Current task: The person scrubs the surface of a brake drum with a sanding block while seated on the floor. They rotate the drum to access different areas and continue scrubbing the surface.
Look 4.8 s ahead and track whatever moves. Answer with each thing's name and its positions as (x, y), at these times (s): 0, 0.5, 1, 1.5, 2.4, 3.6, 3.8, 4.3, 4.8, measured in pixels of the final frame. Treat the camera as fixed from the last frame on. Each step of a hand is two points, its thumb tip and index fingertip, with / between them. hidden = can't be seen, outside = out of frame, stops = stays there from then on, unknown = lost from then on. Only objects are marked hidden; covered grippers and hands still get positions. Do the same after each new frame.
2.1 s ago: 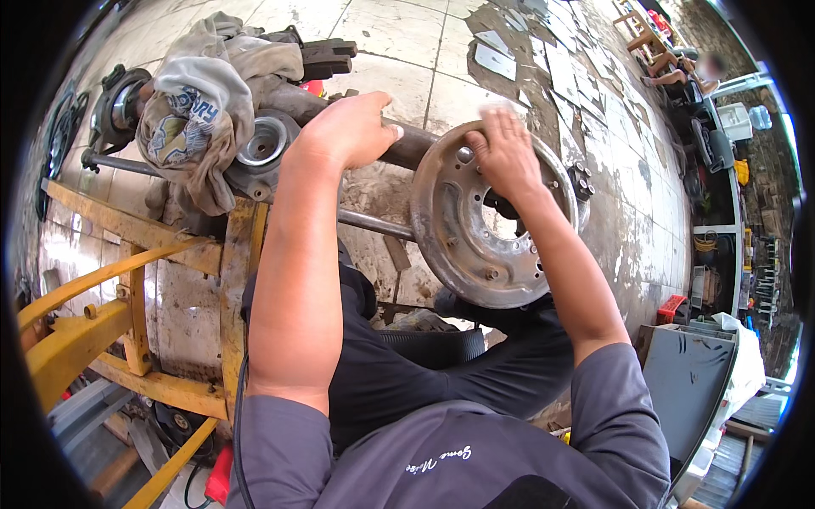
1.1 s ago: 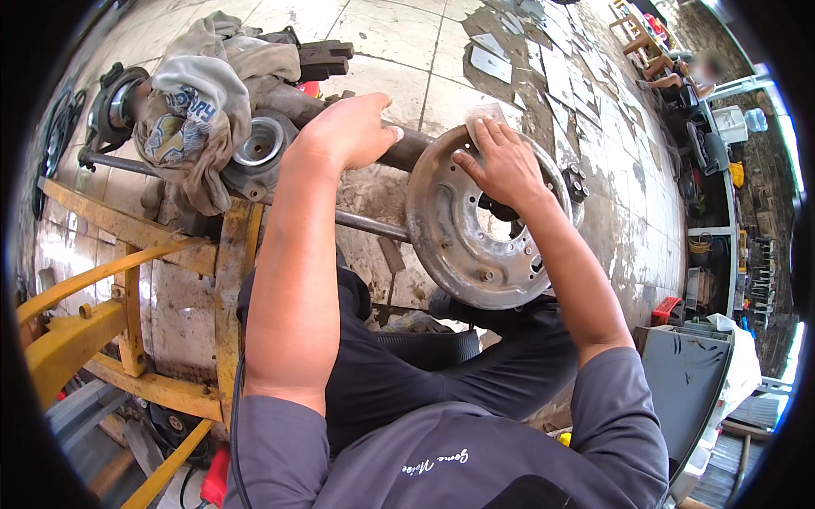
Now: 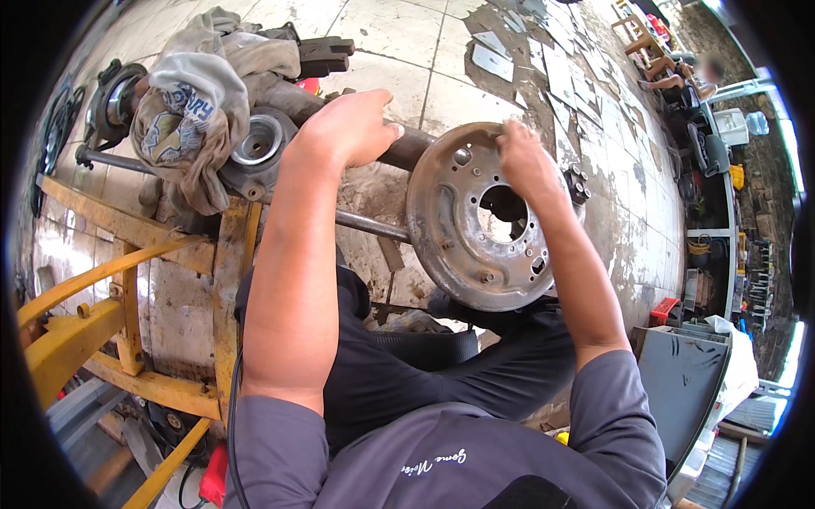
square sanding pad: (517, 127) (510, 128) (521, 130) (504, 126) (502, 121) (451, 131) (478, 121) (467, 121) (416, 155)
right hand: (497, 135)/(512, 121) (464, 150)/(500, 116) (463, 148)/(503, 120) (460, 156)/(489, 126) (458, 138)/(474, 112) (426, 167)/(450, 121) (430, 160)/(452, 113) (433, 165)/(443, 125) (419, 204)/(416, 154)

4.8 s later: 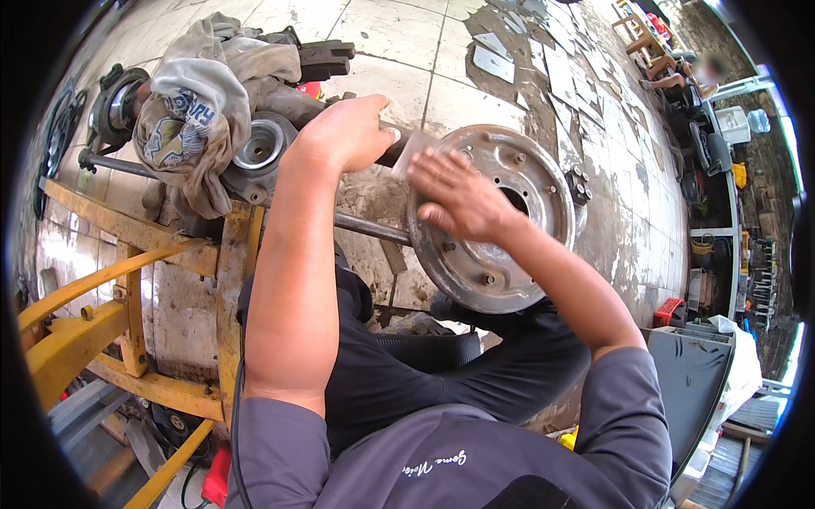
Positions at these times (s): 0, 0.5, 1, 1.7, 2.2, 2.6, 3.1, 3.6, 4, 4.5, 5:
square sanding pad: (418, 158) (415, 171) (454, 130) (461, 125) (562, 130) (557, 165) (541, 178) stops
dirty gray printed rag: (201, 109) (201, 109) (201, 109) (201, 109) (208, 82) (388, 113) (350, 144) (417, 126) (380, 135) (366, 151) (383, 136)
left hand: (394, 134)/(380, 105) (397, 136)/(383, 104) (401, 136)/(387, 104) (361, 86)/(343, 58) (201, 106)/(178, 97) (340, 93)/(331, 39) (416, 153)/(407, 134) (524, 145)/(520, 137) (471, 140)/(471, 119) (417, 176)/(406, 146) (489, 147)/(492, 125)
right hand: (421, 207)/(418, 157) (421, 222)/(416, 170) (434, 186)/(439, 140) (443, 163)/(455, 127) (572, 156)/(571, 137) (569, 186)/(565, 175) (524, 206)/(535, 185) (525, 207)/(534, 186) (524, 204)/(531, 183) (516, 203)/(524, 183) (519, 204)/(531, 185)

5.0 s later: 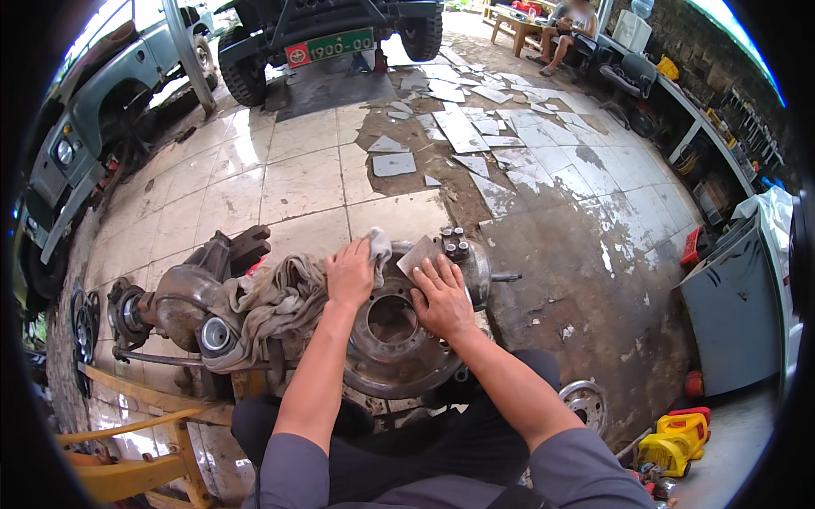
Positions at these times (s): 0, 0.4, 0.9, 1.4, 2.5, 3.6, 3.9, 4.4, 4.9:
square sanding pad: (419, 258) (418, 259) (419, 255) (422, 257) (419, 255) (319, 321) (333, 283) (349, 253) (343, 259)
dirty gray printed rag: (280, 300) (273, 307) (277, 318) (272, 315) (194, 307) (200, 315) stops
left hand: (370, 260)/(365, 241) (351, 270)/(340, 255) (338, 330)/(317, 308) (342, 284)/(331, 266) (135, 291)/(135, 290) (261, 266)/(255, 245) (236, 266)/(231, 245) (249, 275)/(243, 259) (251, 291)/(244, 280)
right hand: (414, 291)/(418, 269) (413, 299)/(417, 269) (414, 298)/(418, 265) (419, 298)/(420, 264) (418, 299)/(420, 264) (344, 330)/(314, 327) (362, 289)/(330, 284) (366, 280)/(339, 263) (354, 287)/(333, 269)

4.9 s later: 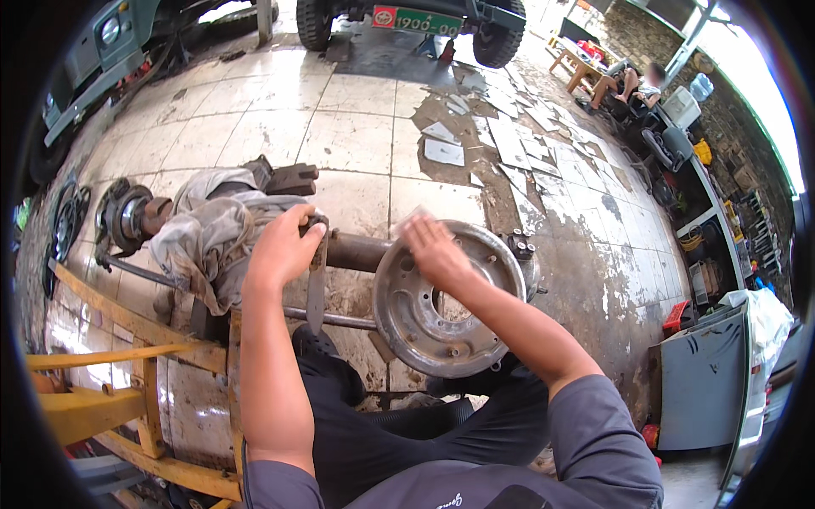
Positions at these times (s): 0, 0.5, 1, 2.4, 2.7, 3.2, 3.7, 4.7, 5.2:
round metal brake drum plate: (450, 299) (450, 299) (451, 300) (467, 306) (465, 304) stops
square sanding pad: (413, 225) (407, 233) (406, 243) (367, 251) (370, 268) (368, 256) (378, 244) (376, 259) (379, 269)
left hand: (319, 227)/(307, 213) (342, 241)/(333, 216) (407, 273)/(378, 244) (397, 269)/(366, 237) (401, 286)/(369, 254) (396, 272)/(365, 246) (402, 256)/(372, 232) (398, 278)/(371, 249) (403, 287)/(375, 256)
right hand: (414, 256)/(398, 232) (419, 262)/(400, 236) (460, 277)/(448, 249) (485, 267)/(492, 235) (485, 272)/(493, 241) (475, 266)/(484, 236) (471, 270)/(478, 241) (470, 276)/(477, 250) (467, 276)/(472, 250)

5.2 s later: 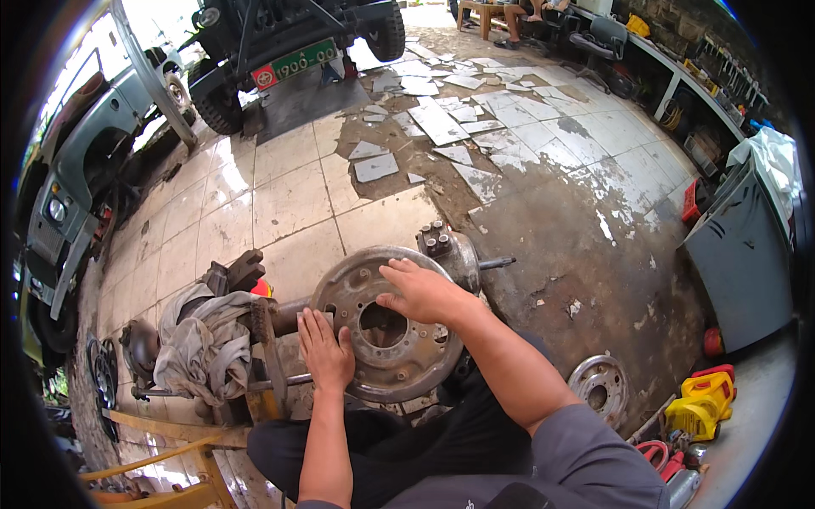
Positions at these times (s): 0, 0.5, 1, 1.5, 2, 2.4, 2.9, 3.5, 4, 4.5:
square sanding pad: (318, 322) (312, 310) (307, 309) (306, 299) (313, 307) (316, 303) (315, 315) (320, 303) (313, 292) (316, 280)
left hand: (345, 328)/(312, 311) (337, 314)/(307, 302) (322, 304)/(303, 297) (334, 307)/(309, 291) (342, 321)/(318, 299) (341, 317)/(319, 297) (346, 332)/(324, 311) (346, 320)/(321, 297) (342, 306)/(318, 284) (346, 291)/(320, 271)

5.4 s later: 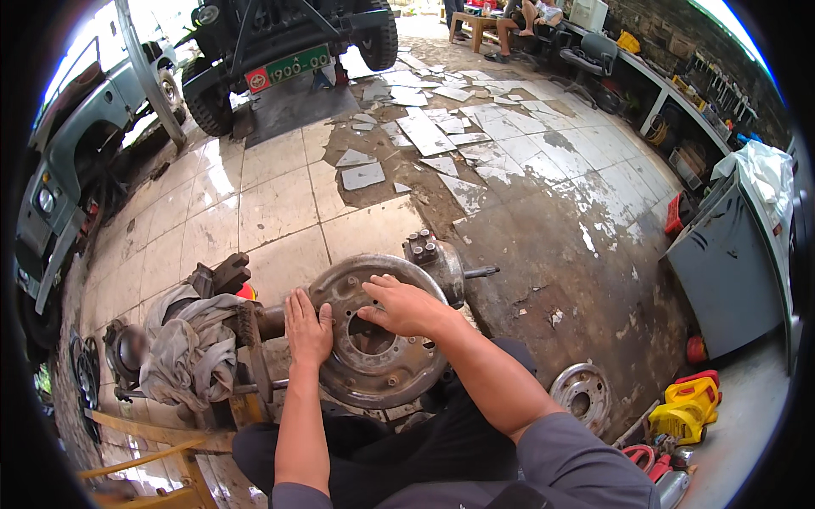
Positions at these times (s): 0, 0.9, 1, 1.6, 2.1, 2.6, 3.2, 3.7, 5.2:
square sanding pad: (298, 300) (291, 314) (298, 329) (301, 318) (305, 315) (306, 331) (299, 307) (305, 315) (306, 306)
left hand: (330, 312)/(299, 293) (326, 320)/(297, 303) (337, 344)/(306, 324) (337, 335)/(311, 313) (341, 331)/(316, 312) (343, 348)/(316, 328) (331, 325)/(307, 304) (338, 331)/(313, 310) (331, 319)/(309, 296)

